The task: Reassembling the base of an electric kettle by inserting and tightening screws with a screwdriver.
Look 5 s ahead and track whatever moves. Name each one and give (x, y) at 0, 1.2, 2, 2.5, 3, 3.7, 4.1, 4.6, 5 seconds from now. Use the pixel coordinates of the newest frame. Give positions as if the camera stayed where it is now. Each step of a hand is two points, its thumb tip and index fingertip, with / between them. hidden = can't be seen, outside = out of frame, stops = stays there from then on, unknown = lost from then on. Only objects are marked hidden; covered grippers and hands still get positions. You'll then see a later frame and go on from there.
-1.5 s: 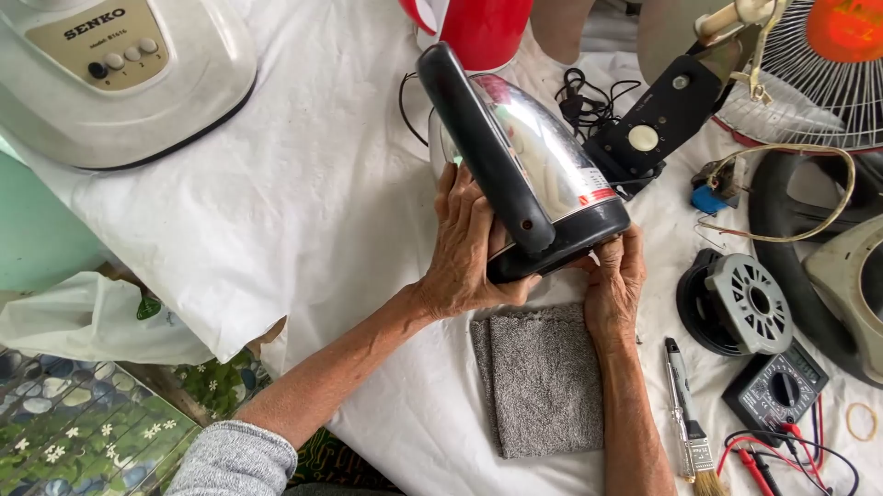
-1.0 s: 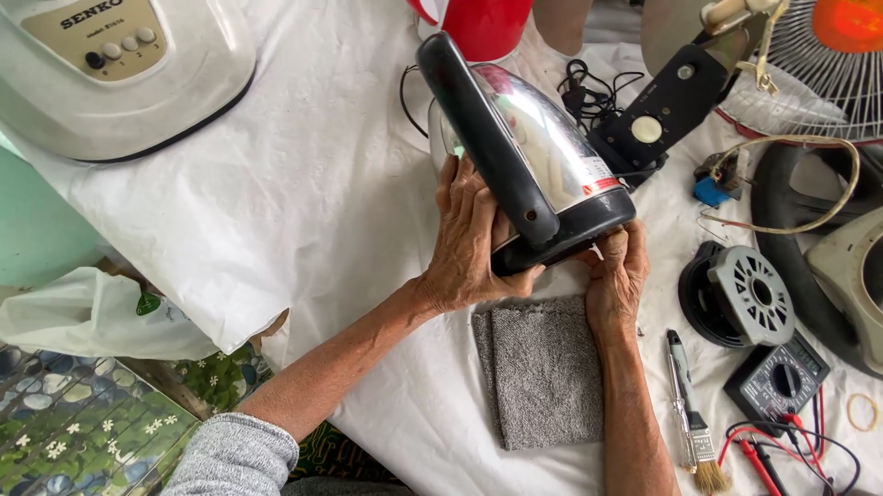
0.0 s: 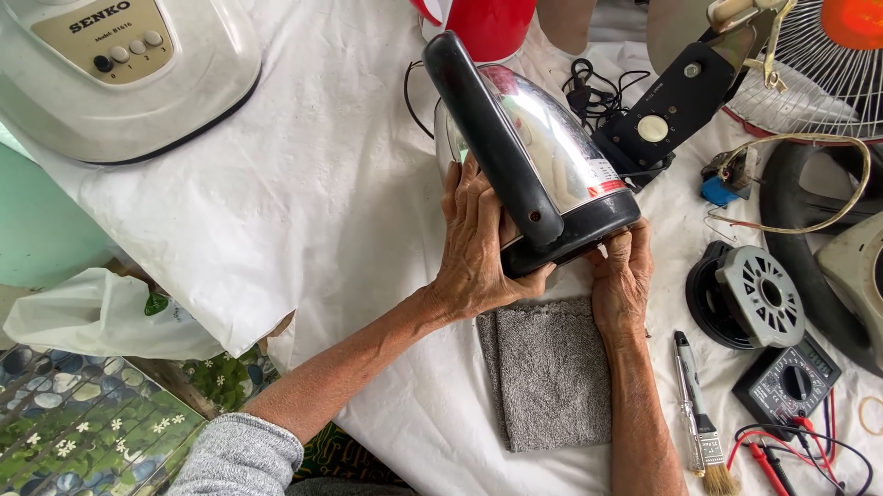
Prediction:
small dark screw: hidden (652, 335) (595, 247) stops
right hand: (625, 233)/(616, 211) (648, 341)/(658, 335) (593, 250)/(603, 255) (586, 242)/(598, 245) (595, 241)/(607, 246) (586, 246)/(603, 246) stops

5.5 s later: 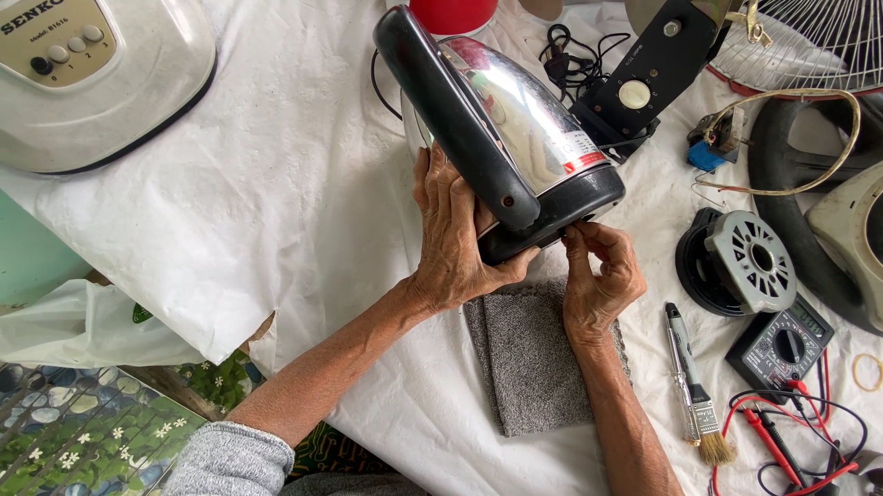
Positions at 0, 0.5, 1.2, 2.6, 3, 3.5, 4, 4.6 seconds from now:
clear-handled screwdriver: (682, 383) (682, 383) (682, 383) (624, 284) (620, 277) stops
right hand: (568, 224)/(581, 225) (568, 228)/(576, 221) (715, 223)/(717, 220) (625, 299)/(634, 286) (619, 288)/(627, 276) stops

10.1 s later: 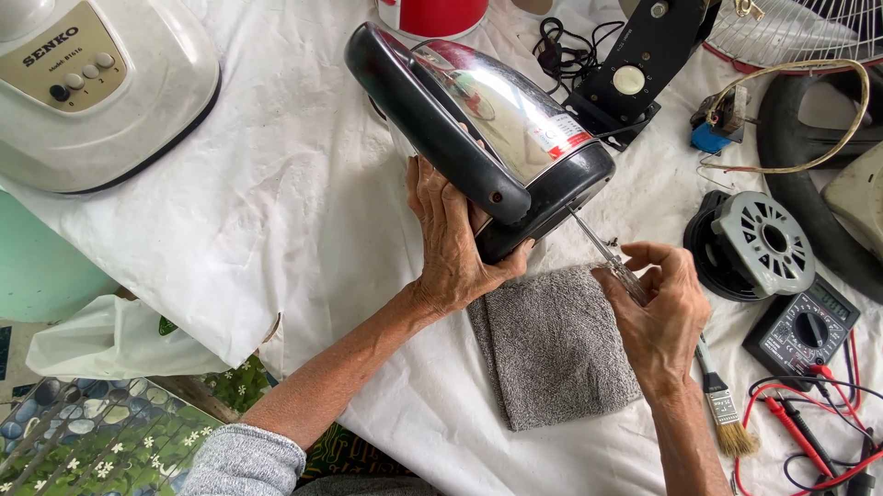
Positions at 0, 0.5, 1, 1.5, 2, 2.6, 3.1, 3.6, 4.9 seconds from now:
clear-handled screwdriver: (613, 260) (613, 255) (614, 257) (606, 257) (598, 260) (732, 290) (610, 254) (638, 248) (617, 257)
right hand: (598, 265)/(629, 252) (604, 259)/(620, 249) (604, 262)/(621, 255) (596, 264)/(608, 258) (597, 269)/(600, 263) (723, 308)/(752, 275) (613, 270)/(608, 247) (636, 272)/(650, 240) (608, 268)/(612, 246)

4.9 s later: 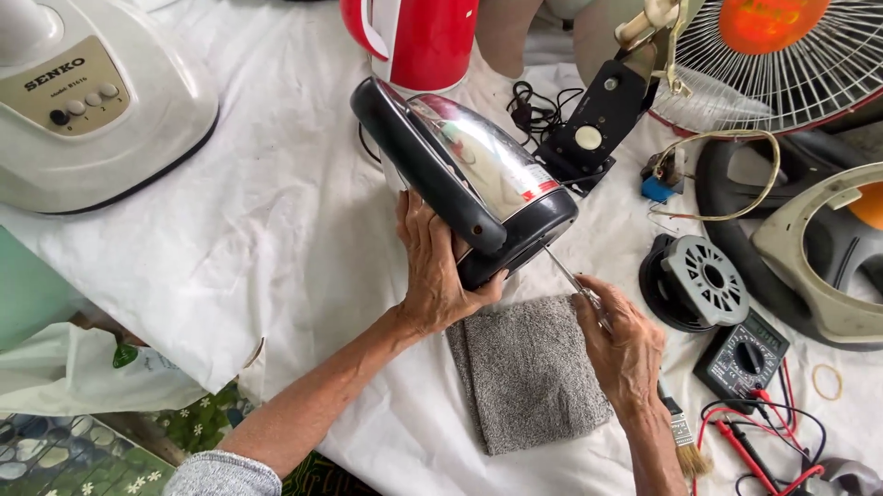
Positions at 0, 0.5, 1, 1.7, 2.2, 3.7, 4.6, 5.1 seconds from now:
steel electric kettle with black handle: (473, 185) (475, 183) (477, 183) (478, 185) (479, 187) (493, 191) stops
left hand: (505, 266)/(462, 216) (504, 268)/(465, 214) (505, 268)/(466, 214) (508, 269)/(466, 215) (511, 269)/(467, 212) (526, 270)/(478, 194) stops

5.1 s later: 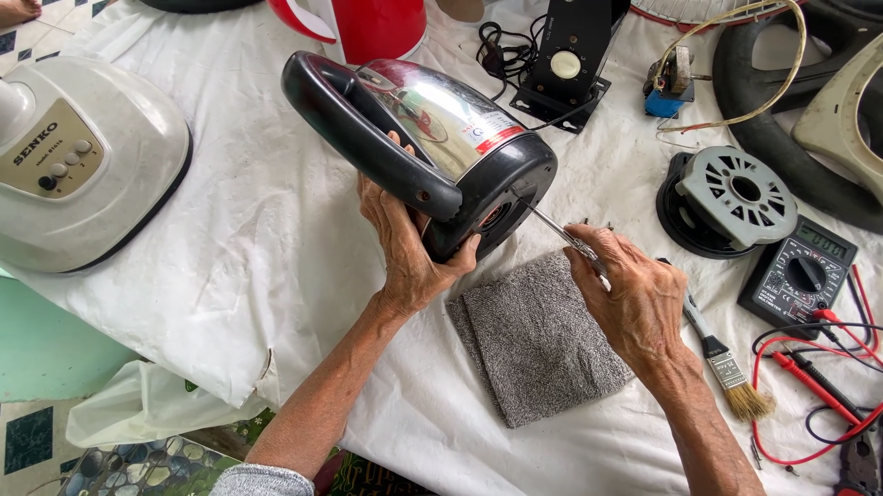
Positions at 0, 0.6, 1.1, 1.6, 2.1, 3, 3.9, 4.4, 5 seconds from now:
right hand: (571, 248)/(566, 231) (576, 253)/(565, 230) (568, 249)/(562, 234) (566, 250)/(561, 231) (571, 240)/(567, 236) (559, 249)/(575, 234) (551, 258)/(574, 231) (558, 247)/(578, 233) (559, 248)/(569, 243)

